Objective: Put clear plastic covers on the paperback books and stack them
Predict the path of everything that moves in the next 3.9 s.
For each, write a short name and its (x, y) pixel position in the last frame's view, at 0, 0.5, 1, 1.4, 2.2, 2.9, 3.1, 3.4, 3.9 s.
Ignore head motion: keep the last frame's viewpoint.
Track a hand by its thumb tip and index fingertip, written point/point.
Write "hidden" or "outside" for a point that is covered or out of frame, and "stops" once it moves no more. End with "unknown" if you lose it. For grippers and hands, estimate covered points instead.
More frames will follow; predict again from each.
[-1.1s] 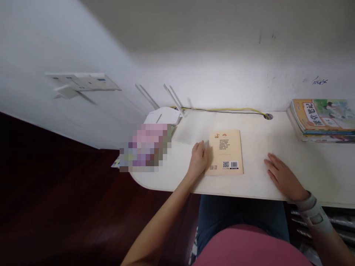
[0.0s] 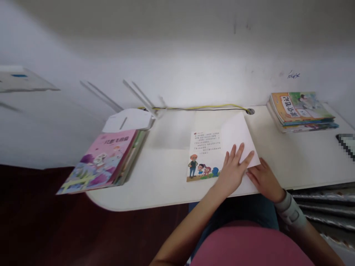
peach paperback picture book: (222, 150) (221, 153) (222, 154) (223, 159) (227, 154) (227, 154) (228, 153) (229, 153) (232, 152)
clear plastic book cover: (225, 153) (229, 154) (230, 154) (231, 158) (230, 153) (229, 154) (230, 153) stops
left hand: (241, 167)/(252, 152) (246, 169)/(251, 161) (249, 170)/(254, 161) (250, 174)/(257, 163) (217, 162)/(211, 147) (204, 168)/(196, 152) (203, 168)/(196, 152) (203, 168)/(197, 153) (205, 168)/(202, 154)
right hand: (247, 174)/(245, 172) (257, 174)/(255, 162) (258, 174)/(257, 159) (256, 175)/(257, 159) (253, 176)/(254, 160) (223, 182)/(222, 162) (223, 182)/(223, 162) (224, 180)/(224, 160) (228, 178)/(227, 160)

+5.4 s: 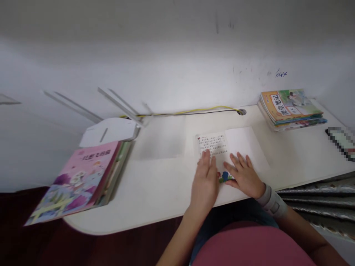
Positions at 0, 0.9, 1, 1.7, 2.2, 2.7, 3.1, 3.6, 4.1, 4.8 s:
peach paperback picture book: (229, 155) (230, 155) (229, 155) (231, 155) (233, 155) (234, 155) (233, 155) (228, 156) (237, 150) (240, 153)
clear plastic book cover: (227, 156) (228, 156) (228, 156) (229, 155) (229, 155) (229, 156) (229, 156) (226, 156) (232, 154) (235, 155)
left hand: (213, 170)/(214, 156) (213, 172)/(203, 158) (212, 172)/(202, 157) (212, 172)/(200, 159) (213, 172)/(202, 159) (213, 171)/(204, 159) (213, 171)/(204, 160) (212, 165)/(212, 151) (251, 172)/(247, 154) (220, 166)/(216, 151)
right hand: (226, 182)/(224, 164) (228, 181)/(226, 163) (228, 181)/(226, 163) (230, 179)/(228, 162) (233, 179)/(230, 162) (234, 179)/(232, 162) (233, 181)/(232, 162) (231, 177)/(230, 160) (269, 160)/(266, 147) (240, 173)/(233, 158)

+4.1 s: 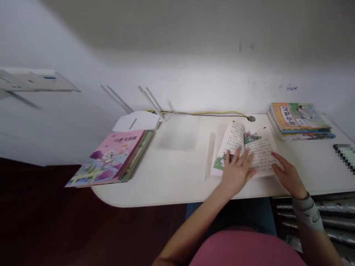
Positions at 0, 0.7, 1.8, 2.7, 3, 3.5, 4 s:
peach paperback picture book: (244, 151) (247, 154) (255, 157) (257, 155) (257, 156) (258, 158) (259, 159)
clear plastic book cover: (239, 154) (242, 155) (247, 158) stops
left hand: (255, 172)/(253, 156) (227, 164)/(225, 149) (230, 169)/(227, 155) (238, 177)/(233, 159) (239, 176)/(232, 159) (239, 176)/(229, 158) (238, 176)/(229, 158)
right hand: (273, 164)/(271, 153) (245, 171)/(240, 157) (230, 158)/(232, 154) (237, 156)/(234, 149) (238, 142)/(238, 131) (239, 142)/(240, 136) (239, 144)/(241, 139)

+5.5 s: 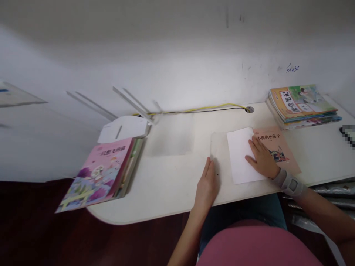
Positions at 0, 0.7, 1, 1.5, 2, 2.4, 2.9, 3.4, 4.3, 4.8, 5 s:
peach paperback picture book: (261, 154) (257, 155) (256, 155) (256, 155) (253, 153) (250, 156) (249, 152) (249, 155) (240, 146) stops
clear plastic book cover: (250, 156) (248, 157) (248, 157) (251, 157) (251, 154) (247, 158) (247, 152) (248, 154) (241, 144) stops
left hand: (208, 178)/(212, 160) (208, 177)/(212, 159) (208, 178)/(211, 159) (209, 177)/(212, 161) (211, 175)/(212, 159) (209, 178)/(207, 162) (236, 161)/(222, 140) (234, 153)/(223, 140) (218, 128)/(218, 125) (243, 142)/(234, 131) (242, 143)/(235, 131)
right hand: (246, 156)/(248, 141) (246, 160)/(246, 143) (244, 162)/(243, 145) (242, 158)/(246, 141) (237, 160)/(242, 144) (236, 190)/(238, 164) (256, 163)/(249, 149) (270, 144)/(270, 148) (258, 128)/(255, 127) (251, 121)/(248, 119) (242, 125)/(238, 116)

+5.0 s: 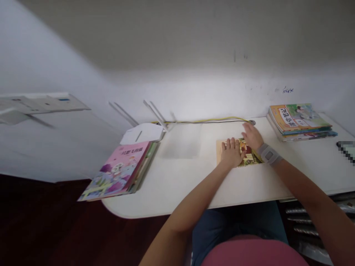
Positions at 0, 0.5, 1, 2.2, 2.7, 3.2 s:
left hand: (244, 151)/(237, 140) (236, 149)/(232, 139) (221, 147)/(217, 139) (220, 138)/(215, 142) (220, 142)/(217, 147) (222, 143)/(218, 143)
right hand: (244, 135)/(241, 127) (239, 151)/(238, 139) (247, 145)/(248, 136) (260, 137)/(260, 139) (254, 140)/(256, 145) (253, 143)/(255, 144)

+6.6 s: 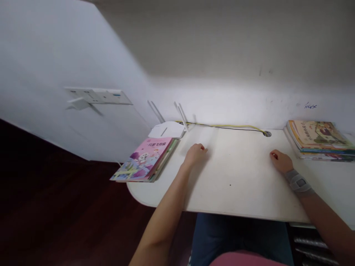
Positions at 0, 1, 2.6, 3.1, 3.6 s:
pink paperback picture book: (142, 158) (142, 158) (209, 146) (248, 165) (227, 162)
clear plastic book cover: (214, 148) (252, 167) (240, 165) stops
left hand: (205, 150)/(203, 151) (217, 176)/(219, 169) (197, 149)/(195, 139) (238, 163)/(236, 152) (213, 160)/(213, 152)
right hand: (272, 154)/(271, 156) (284, 189)/(274, 179) (266, 191)/(266, 176) stops

